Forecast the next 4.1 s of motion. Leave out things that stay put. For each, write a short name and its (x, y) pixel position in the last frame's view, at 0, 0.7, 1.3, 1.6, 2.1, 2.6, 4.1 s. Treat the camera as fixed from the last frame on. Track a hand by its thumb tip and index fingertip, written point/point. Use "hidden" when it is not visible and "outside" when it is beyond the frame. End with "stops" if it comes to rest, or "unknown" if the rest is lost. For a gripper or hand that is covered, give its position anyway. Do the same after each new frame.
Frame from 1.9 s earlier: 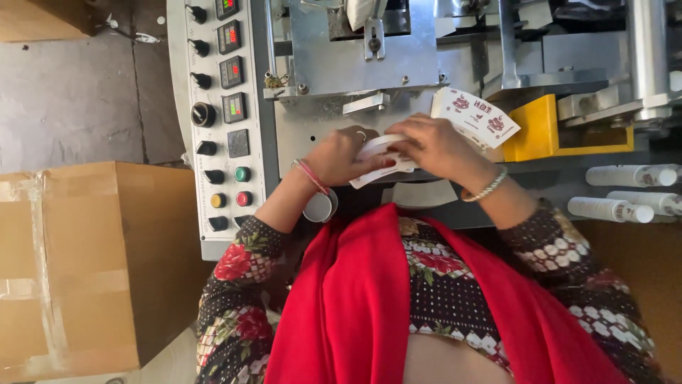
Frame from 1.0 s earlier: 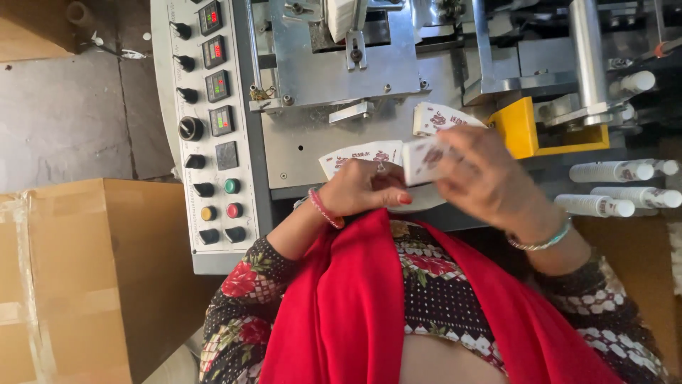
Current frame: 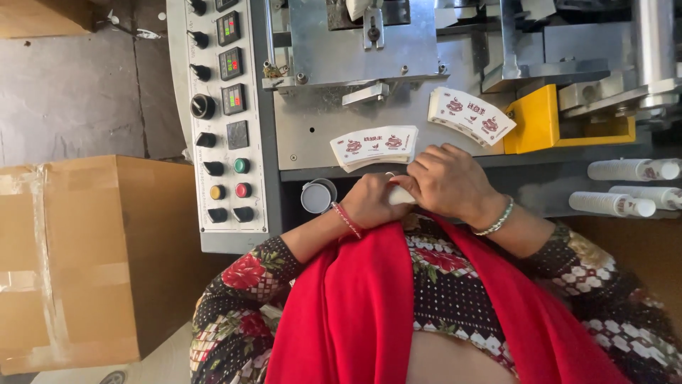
thin bundle of paper cup blanks: (402, 195) (376, 140) hidden hidden hidden hidden hidden
thin bundle of paper cup blanks: hidden hidden (474, 101) (447, 124) (445, 143) (414, 204) (387, 136)
left hand: (409, 208)/(402, 188) (382, 164)/(364, 127) (382, 144)/(379, 135) (416, 164)/(416, 162) (419, 177)/(424, 173) (413, 222)/(403, 210) (381, 156)/(360, 123)
right hand: (395, 187)/(415, 180) (385, 145)/(383, 124) (466, 122)/(478, 105) (449, 143)/(457, 121) (449, 158)/(461, 141) (434, 203)/(427, 194) (445, 125)/(451, 109)

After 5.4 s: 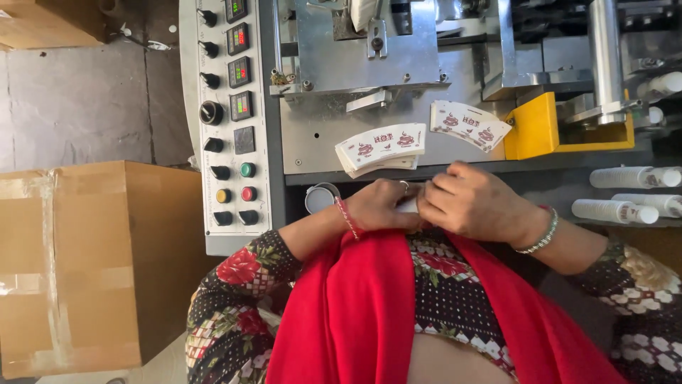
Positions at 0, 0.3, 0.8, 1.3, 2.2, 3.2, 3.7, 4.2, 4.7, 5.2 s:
stack of printed paper cup blanks: (380, 147) (380, 147) (380, 147) (380, 147) (387, 113) hidden (342, 83) hidden hidden hidden
thin bundle of paper cup blanks: (409, 206) (412, 196) (392, 167) (388, 153) hidden hidden hidden hidden hidden hidden
left hand: (418, 231)/(418, 209) (415, 211)/(408, 184) (394, 185)/(390, 166) (381, 177)/(372, 141) (387, 159)/(381, 114) (441, 103)/outside (374, 84)/(342, 24) (278, 78)/(297, 83) (298, 99)/(301, 99) (339, 22)/(337, 29)
right hand: (431, 211)/(430, 203) (410, 197)/(419, 178) (387, 171)/(405, 151) (395, 181)/(396, 134) (395, 165)/(408, 101) (410, 115)/(395, 66) (359, 127)/(354, 115) outside unknown

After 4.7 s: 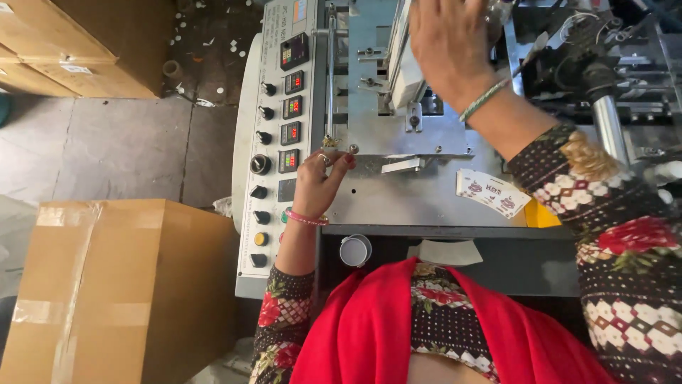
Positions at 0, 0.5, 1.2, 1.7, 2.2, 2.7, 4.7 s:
stack of printed paper cup blanks: (492, 192) (492, 192) (468, 218) (472, 232) (457, 257) (424, 239) (440, 11)
left hand: (347, 158)/(349, 158) (382, 102)/(379, 107) (419, 211)/(417, 215) (446, 245)/(449, 235) (445, 277)/(442, 258) (418, 248)/(411, 237) (364, 178)/(365, 177)

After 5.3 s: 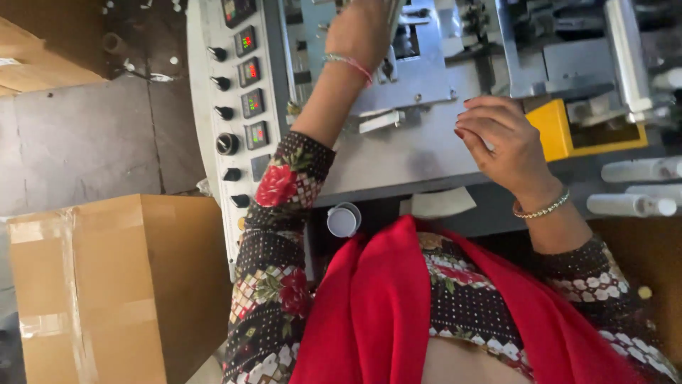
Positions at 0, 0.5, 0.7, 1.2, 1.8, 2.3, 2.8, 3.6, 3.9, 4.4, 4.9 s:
thick stack of printed paper cup blanks: (440, 204) (446, 204) (435, 203) (445, 219) (456, 235) (501, 222) (506, 147) (505, 139) stops
thin bundle of paper cup blanks: hidden hidden hidden hidden hidden hidden hidden (498, 121) (505, 122) (460, 191) (439, 241)
left hand: (382, 17)/(378, 11) (424, 209)/(418, 216) (416, 201)/(398, 205) (424, 209)/(409, 216) (430, 216)/(415, 226) (456, 175)/(458, 169) (465, 130)/(441, 110) (471, 177)/(473, 180) (436, 167)/(442, 174) (440, 201)/(444, 195) (447, 256)/(423, 243)
right hand: (459, 129)/(461, 123) (478, 202)/(477, 201) (452, 202)/(458, 200) (459, 216)/(454, 208) (471, 237)/(470, 221) (509, 255)/(505, 250) (523, 197)/(526, 184) (497, 146)/(511, 135) (504, 147)/(520, 134) (478, 209)/(484, 196) (464, 238)/(457, 231)

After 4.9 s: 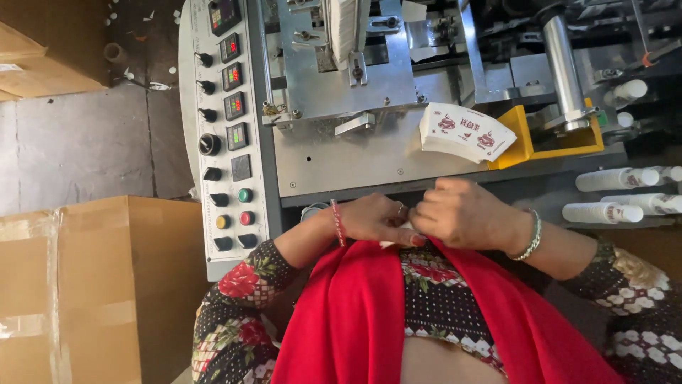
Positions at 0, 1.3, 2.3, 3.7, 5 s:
thin bundle of paper cup blanks: (405, 230) (379, 177) (366, 168) stops
thin bundle of paper cup blanks: hidden (457, 123) (403, 214) (370, 161) hidden
left hand: (413, 245)/(392, 234) (368, 172)/(367, 164) (394, 232)/(398, 222) (373, 186)/(363, 157) (404, 238)/(398, 231)
right hand: (427, 226)/(421, 219) (446, 153)/(450, 131) (427, 213)/(416, 202) (375, 163)/(374, 149) (420, 226)/(414, 216)

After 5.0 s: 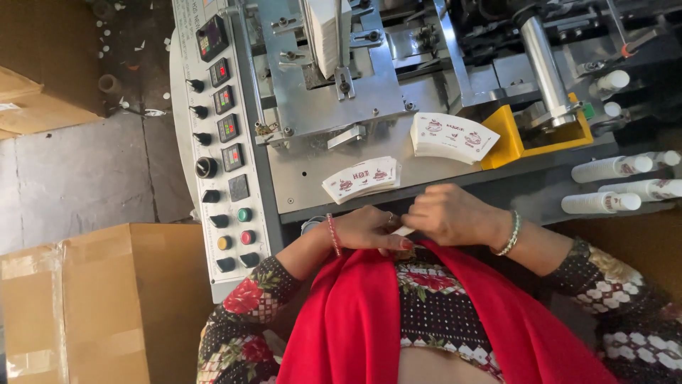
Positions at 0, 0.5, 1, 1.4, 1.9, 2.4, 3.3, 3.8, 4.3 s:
thin bundle of paper cup blanks: (403, 230) (394, 216) (380, 213) (359, 165) (368, 171) hidden hidden hidden hidden
thin bundle of paper cup blanks: hidden hidden hidden hidden (443, 130) (403, 189) (394, 221) (370, 191) (370, 170)
left hand: (405, 245)/(399, 238) (401, 232)/(391, 206) (387, 226)/(378, 211) (362, 176)/(347, 176) (366, 187)/(346, 159) (396, 206)/(402, 203) (400, 236)/(395, 214) (373, 208)/(371, 183) (368, 193)/(347, 163)
right hand: (419, 232)/(414, 223) (393, 223)/(396, 201) (368, 197)/(386, 198) (369, 165)/(364, 150) (449, 153)/(451, 132) (417, 204)/(423, 193) (387, 218)/(407, 204) (371, 200)/(380, 176) (386, 162)/(389, 148)

